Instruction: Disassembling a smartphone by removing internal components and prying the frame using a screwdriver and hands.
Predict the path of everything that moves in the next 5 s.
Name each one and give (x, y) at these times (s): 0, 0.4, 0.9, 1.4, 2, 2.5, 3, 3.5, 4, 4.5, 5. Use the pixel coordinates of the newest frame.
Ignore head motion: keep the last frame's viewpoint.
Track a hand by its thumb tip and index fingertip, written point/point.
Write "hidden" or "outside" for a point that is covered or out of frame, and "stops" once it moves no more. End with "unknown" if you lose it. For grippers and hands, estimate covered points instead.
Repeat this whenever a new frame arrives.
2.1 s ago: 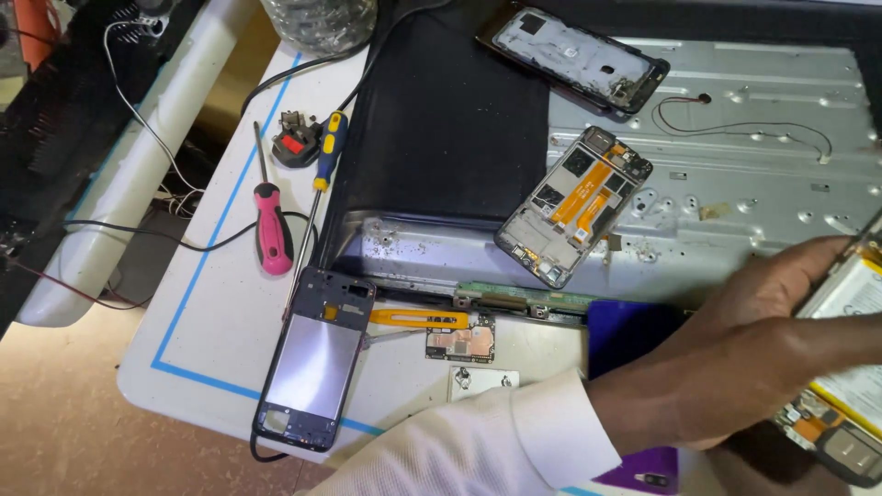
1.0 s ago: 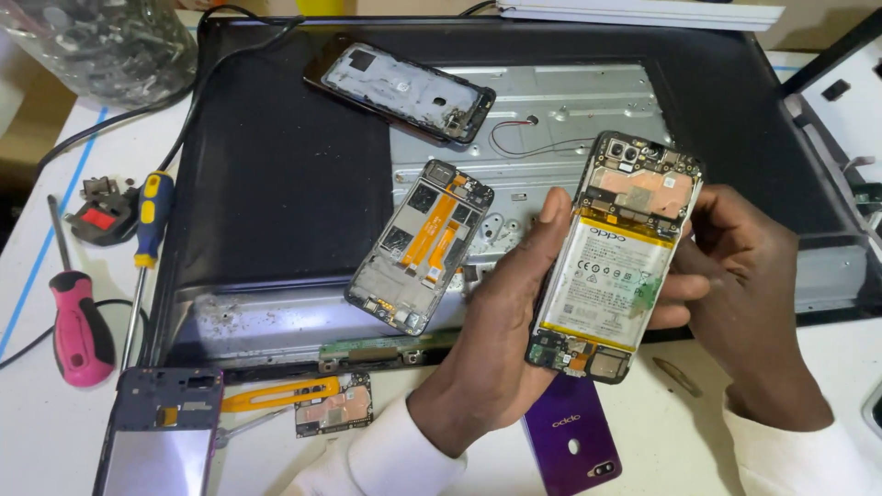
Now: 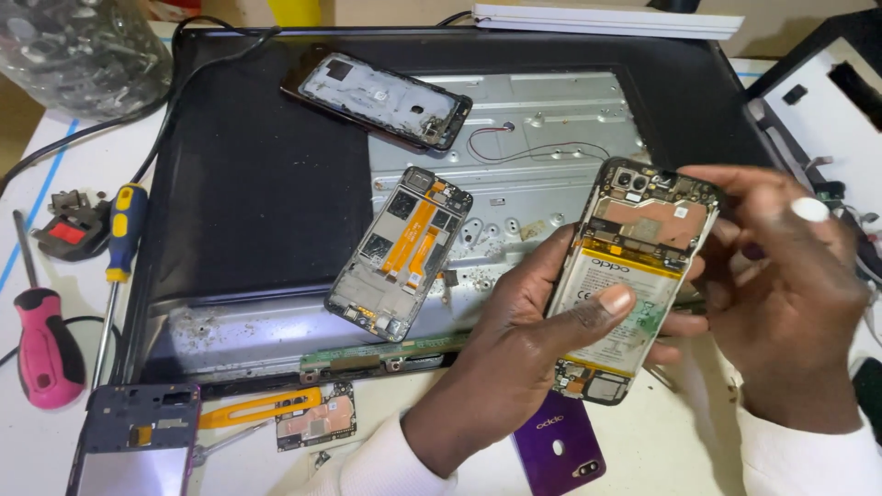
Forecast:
opened Oppo phone with exposed battery: (628, 281) (629, 295) (385, 166) (201, 180) (278, 236) (87, 216) (101, 205) (543, 288) (567, 332) (578, 333) (574, 338)
purple precision screwdriver with white cap: (788, 225) (810, 281) (681, 290) (525, 417) outside outside outside (803, 242) (778, 264) (694, 278) (686, 281)
flat white phone battery: (328, 462) (328, 462) (328, 462) (328, 462) outside (434, 474) stops
tiny black camera module: hidden hidden hidden hidden hidden outside (482, 372) (699, 199) (636, 251) (598, 261) (594, 264)
left hand: (634, 294)/(657, 230) (645, 309)/(646, 249) (386, 168)/(409, 73) (207, 136)/(223, 112) (252, 216)/(310, 201) outside (45, 157)/(79, 137) (549, 281)/(510, 166) (587, 273)/(551, 242) (599, 279)/(605, 300) (594, 283)/(598, 303)
right hand: (734, 203)/(699, 186) (676, 238)/(690, 213) (608, 252)/(595, 256) (464, 394)/(459, 378) outside outside outside (703, 210)/(711, 187) (641, 249)/(658, 243) (606, 265)/(612, 260) (598, 264)/(607, 260)

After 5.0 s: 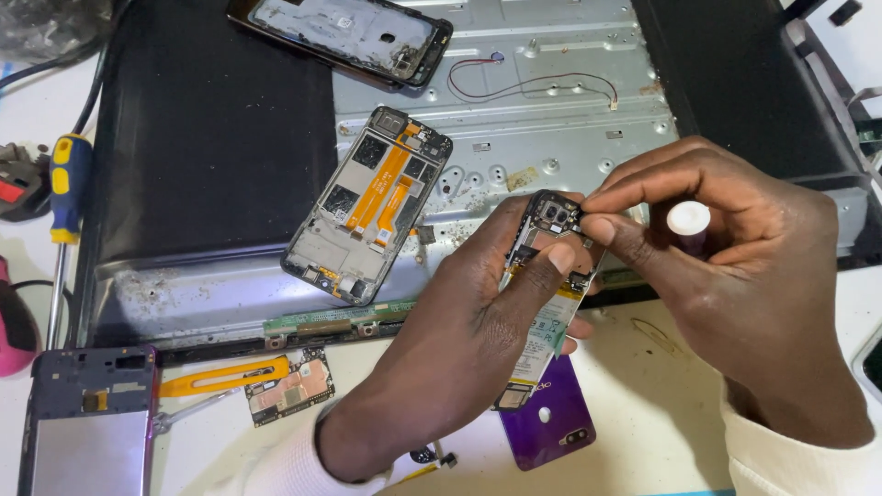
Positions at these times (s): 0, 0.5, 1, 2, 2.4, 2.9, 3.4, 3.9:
purple precision screwdriver with white cap: (689, 231) (684, 237) (673, 245) (664, 243) (709, 214) (699, 211) (676, 227) (680, 236)
tiny black camera module: (579, 214) (569, 204) (563, 200) (561, 205) (581, 206) (581, 205) hidden hidden
left hand: (571, 234)/(581, 259) (565, 230)/(580, 236) (555, 227)/(575, 225) (551, 239)/(560, 172) (562, 236)/(575, 167) (565, 238)/(579, 169) (559, 240)/(567, 173) (576, 266)/(584, 183)
right hand: (584, 213)/(596, 208) (574, 203)/(588, 199) (572, 206)/(581, 196) (567, 213)/(577, 195) (603, 204)/(592, 190) (591, 203)/(602, 198) (572, 213)/(583, 201) (586, 212)/(576, 201)

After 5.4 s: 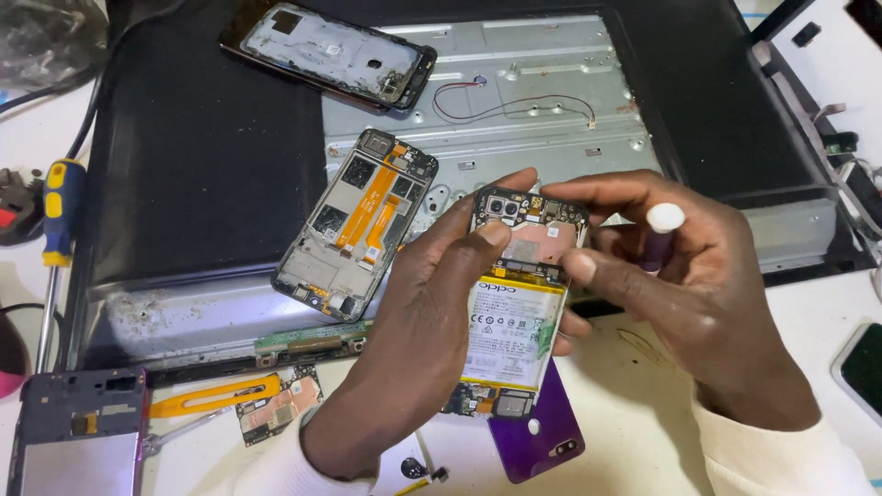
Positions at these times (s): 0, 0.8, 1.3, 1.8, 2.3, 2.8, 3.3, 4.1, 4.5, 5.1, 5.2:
opened Oppo phone with exposed battery: (515, 303) (517, 302) (443, 253) (360, 266) (452, 222) (488, 114) (374, 208) (482, 263) (475, 272) (522, 316) (514, 320)
purple precision screwdriver with white cap: (659, 241) (638, 246) (451, 360) outside (132, 445) (222, 398) (746, 181) (743, 217) (709, 228) (714, 184) (698, 168)
purple-edged phone midframe: (84, 459) (84, 459) (84, 459) (84, 459) (89, 490) (40, 429) (614, 169) (562, 214) (554, 200) (570, 217) (570, 217)
left hand: (503, 227)/(538, 177) (494, 233)/(537, 178) (388, 156)/(442, 70) (130, 231)/(360, 111) (275, 175)/(333, 130) (392, 166)/(415, 158) (377, 145)/(424, 115) (546, 266)/(473, 214) (561, 266)/(516, 192) (578, 283)/(551, 260) (572, 283)/(558, 256)
right hand: (570, 254)/(556, 194) (546, 272)/(555, 204) unknown

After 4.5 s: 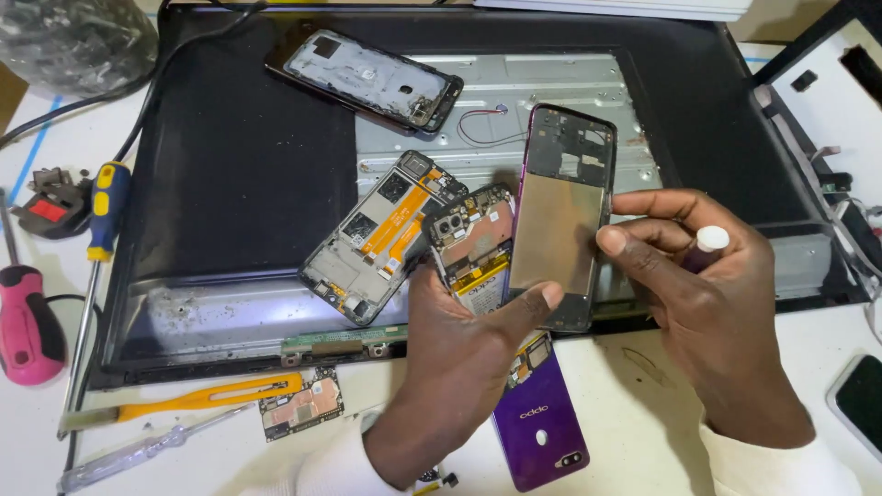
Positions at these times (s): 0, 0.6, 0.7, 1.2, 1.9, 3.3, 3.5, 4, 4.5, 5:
opened Oppo phone with exposed battery: (485, 282) (527, 326) (520, 329) (484, 309) (470, 294) (468, 288) (472, 290) (483, 299) (483, 301) (468, 305)
purple precision screwdriver with white cap: (701, 254) (707, 213) (692, 198) (441, 87) (653, 169) (670, 195) (670, 207) (649, 249) (655, 245) (758, 231)
purple-edged phone midframe: (561, 220) (574, 237) stops
black phone midframe with worn gray plate: (369, 80) (369, 80) (369, 80) (358, 76) (525, 142) (553, 213) (552, 213) (557, 217) (557, 222) (643, 156)
blue-black Oppo back cover: hidden hidden hidden hidden (426, 131) (454, 147) (459, 146) (465, 157) (462, 165) (519, 217)
left hand: (565, 280)/(526, 211) (581, 297)/(555, 276) (576, 296)/(562, 271) (529, 272)/(537, 251) (508, 253)/(490, 239) (512, 241)/(492, 223) (520, 247)/(496, 230) (530, 254)/(503, 227) (524, 255)/(493, 229) (505, 252)/(484, 235)
right hand: (608, 235)/(615, 206) (641, 187)/(641, 187) (634, 170)/(635, 168) (395, 140)/(414, 57) (634, 100)/(647, 175) (605, 190)/(588, 209) (617, 206)/(593, 209) (591, 297)/(589, 214) (587, 298)/(597, 192) (655, 253)/(688, 145)

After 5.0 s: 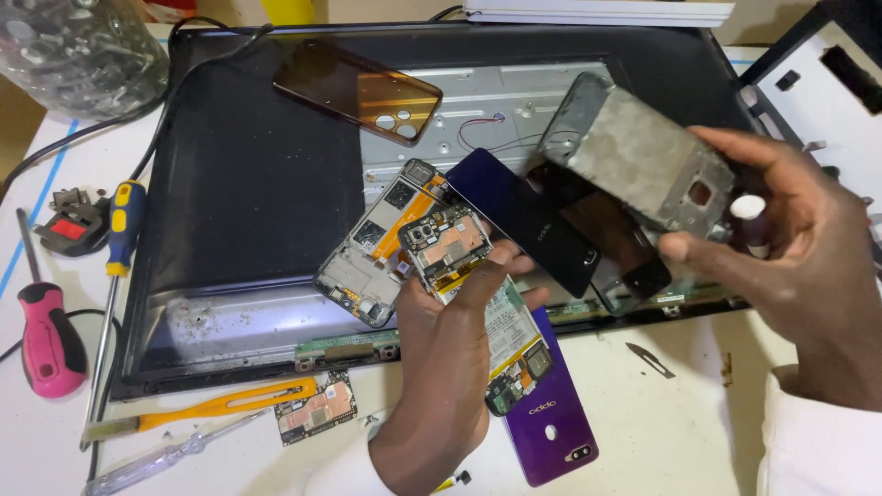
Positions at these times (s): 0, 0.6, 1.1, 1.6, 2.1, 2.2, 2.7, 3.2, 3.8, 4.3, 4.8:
opened Oppo phone with exposed battery: (478, 306) (478, 309) (479, 290) (478, 287) (471, 282) (470, 283) (469, 281) (454, 278) (469, 278) (487, 282) (526, 300)
purple precision screwdriver with white cap: (752, 225) (850, 217) (797, 223) (768, 229) (732, 236) (735, 234) (734, 239) (663, 279) (686, 264) (674, 266) (640, 281)
black phone midframe with worn gray plate: (639, 158) (708, 158) (627, 244) (614, 229) (603, 216) (604, 213) (602, 209) (588, 207) (616, 199) (595, 193) (591, 200)
blue-black Oppo back cover: (524, 220) (495, 185) stops
left hand: (512, 253)/(491, 238) (511, 261)/(479, 222) (548, 274)/(502, 197) (541, 275)/(504, 205) (534, 261)/(502, 199) (536, 263)/(504, 201) (531, 253)/(495, 202) (520, 245)/(472, 195) (530, 245)/(511, 204) (578, 280)/(549, 241) (601, 307)/(575, 240)
right hand: (655, 250)/(681, 147) (747, 199)/(745, 158) (724, 213)/(708, 182) (698, 231)/(691, 172) (657, 237)/(641, 193) (659, 235)/(640, 191) (644, 224)/(637, 208) (569, 283)/(597, 198) (619, 265)/(632, 166) (607, 261)/(608, 162) (603, 296)/(579, 187)

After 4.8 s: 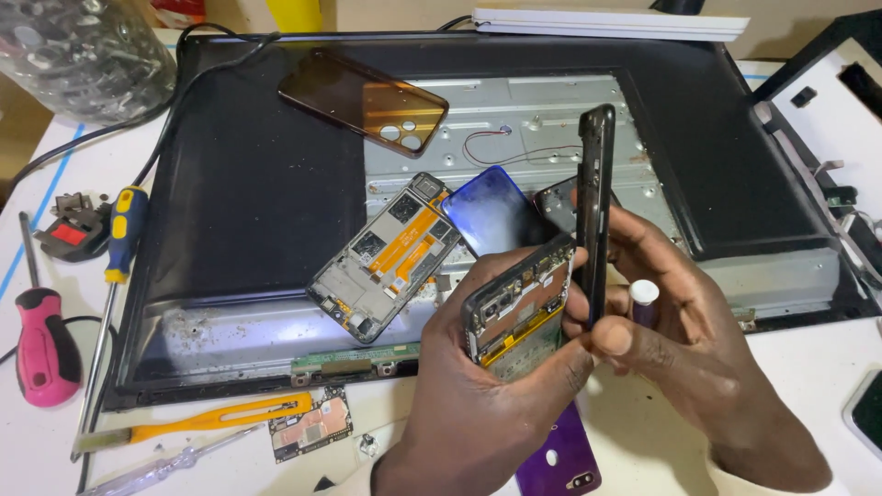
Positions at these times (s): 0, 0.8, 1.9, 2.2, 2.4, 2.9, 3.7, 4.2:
opened Oppo phone with exposed battery: (524, 324) (434, 279) (427, 279) (447, 286) (436, 281) (433, 281) (446, 280) (456, 281)
purple precision screwdriver with white cap: (644, 306) hidden (655, 275) (653, 289) (640, 299) (635, 338) (648, 398) (616, 403)
black phone midframe with worn gray plate: (594, 220) (580, 258) (568, 236) (560, 236) (550, 231) (544, 225) (591, 215) (581, 236)
left hand: (602, 335)/(576, 263) (504, 250)/(470, 198) (500, 252)/(466, 191) (520, 259)/(479, 200) (507, 252)/(470, 196) (496, 251)/(455, 183) (372, 205)/(473, 190) (356, 205)/(483, 178)
right hand: (604, 322)/(583, 204) (619, 294)/(556, 255) (594, 304)/(619, 265) (581, 317)/(620, 271) (579, 332)/(569, 264) (651, 263)/(564, 250) (679, 286)/(584, 238) (641, 311)/(585, 249)

